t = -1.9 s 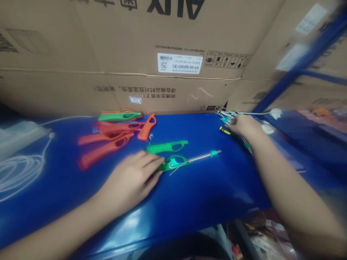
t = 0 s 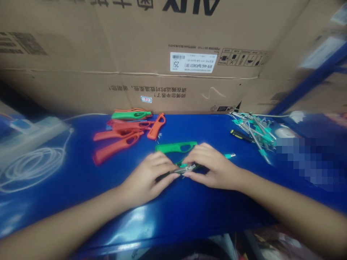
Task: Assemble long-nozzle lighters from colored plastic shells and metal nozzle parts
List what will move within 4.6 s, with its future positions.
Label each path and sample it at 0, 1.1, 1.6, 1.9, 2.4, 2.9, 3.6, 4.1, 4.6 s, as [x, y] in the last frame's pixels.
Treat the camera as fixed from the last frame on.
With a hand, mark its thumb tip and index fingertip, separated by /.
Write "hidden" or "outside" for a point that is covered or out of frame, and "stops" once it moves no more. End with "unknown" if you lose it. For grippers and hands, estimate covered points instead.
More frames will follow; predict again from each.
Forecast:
green lighter body with metal nozzle: [185, 172] [181, 168] [182, 164] stops
small clear fuel tank: [185, 170] [173, 166] stops
left hand: [177, 176]/[183, 173] [170, 171]/[175, 167] [171, 168]/[172, 163] [174, 171]/[175, 165] stops
right hand: [186, 174]/[185, 167] [192, 176]/[189, 177] [188, 166]/[191, 165] [188, 164]/[190, 163] stops

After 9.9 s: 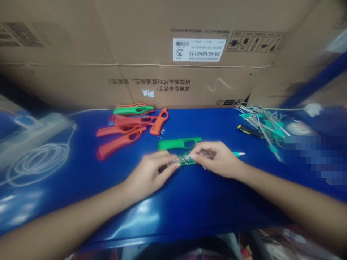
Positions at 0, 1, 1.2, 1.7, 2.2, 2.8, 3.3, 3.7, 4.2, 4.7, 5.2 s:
left hand: [179, 165]/[182, 165] [178, 164]/[182, 163] [179, 165]/[183, 163] [175, 162]/[175, 156] [173, 166]/[176, 159] [170, 164]/[171, 164] [170, 165]/[171, 168] [170, 166]/[171, 168] [170, 166]/[172, 167] [173, 170]/[178, 165] [169, 170]/[186, 165]
right hand: [189, 158]/[192, 160] [189, 157]/[191, 157] [189, 157]/[191, 159] [196, 153]/[192, 150] [196, 164]/[187, 158] [196, 172]/[180, 161] [195, 174]/[181, 164] [196, 179]/[180, 167] [197, 169]/[182, 155] [198, 167]/[196, 164] [198, 165]/[199, 166]

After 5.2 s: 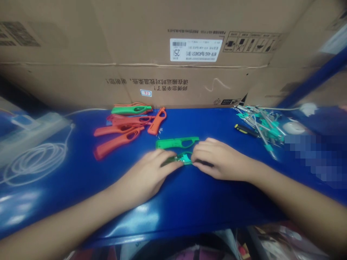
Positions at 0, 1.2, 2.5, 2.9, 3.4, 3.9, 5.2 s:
green lighter cover shell: [177, 143] [183, 139] [182, 158] [179, 156] stops
left hand: [167, 169]/[184, 164] [172, 169]/[184, 158] [169, 167]/[176, 157] [169, 167]/[175, 153] [171, 166]/[175, 158] stops
right hand: [195, 164]/[196, 165] [201, 141]/[200, 141] [190, 164]/[186, 154] [192, 158]/[189, 154] [191, 161]/[190, 156] [191, 161]/[193, 157] [194, 160]/[189, 151]

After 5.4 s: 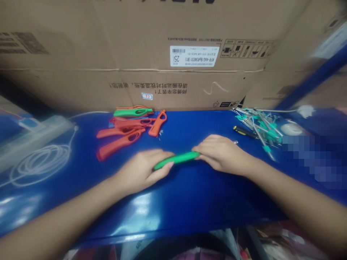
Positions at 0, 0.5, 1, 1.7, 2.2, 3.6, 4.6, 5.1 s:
green lighter body with metal nozzle: [182, 158] [183, 154] [182, 158] [176, 147] [177, 149] [179, 160] [186, 156] [186, 156]
green lighter cover shell: [178, 158] [179, 155] [178, 158] [172, 147] [172, 149] [176, 160] [181, 156] [181, 156]
black and yellow screwdriver: [243, 132] [243, 132] [243, 132] [243, 132] [243, 132] [243, 132] [240, 123] [189, 139]
left hand: [172, 167]/[177, 159] [171, 165]/[177, 155] [173, 167]/[178, 156] [168, 154]/[170, 147] [163, 153]/[169, 144] [173, 167]/[174, 163] [160, 145]/[162, 132] [154, 144]/[157, 135]
right hand: [197, 157]/[192, 154] [203, 152]/[200, 144] [198, 151]/[198, 153] [212, 137]/[212, 136] [205, 147]/[201, 147] [195, 158]/[194, 157] [238, 126]/[242, 125] [187, 139]/[186, 134]

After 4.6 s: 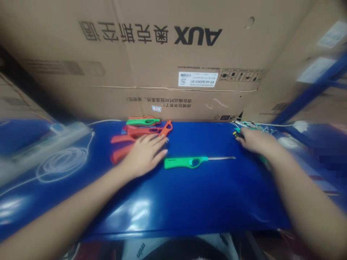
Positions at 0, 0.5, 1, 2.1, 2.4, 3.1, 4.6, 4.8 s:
green lighter cover shell: [185, 162] [185, 162] [186, 165] [192, 167] stops
black and yellow screwdriver: [239, 135] [196, 144] [193, 142] [205, 143] [205, 144] [207, 150] [200, 151] [198, 152]
left hand: [167, 151]/[168, 140] [162, 150]/[164, 142] [173, 173]/[174, 166] [179, 171]/[181, 169] [179, 172]/[181, 170] [182, 179]/[183, 179] [180, 175]/[182, 176] [182, 179]/[184, 167]
right hand: [238, 137]/[241, 137] [192, 146]/[191, 142] [190, 141]/[190, 139] [207, 131]/[210, 133] [206, 133]/[210, 133] [205, 146]/[209, 140] [193, 163]/[205, 140] [193, 164]/[207, 140]

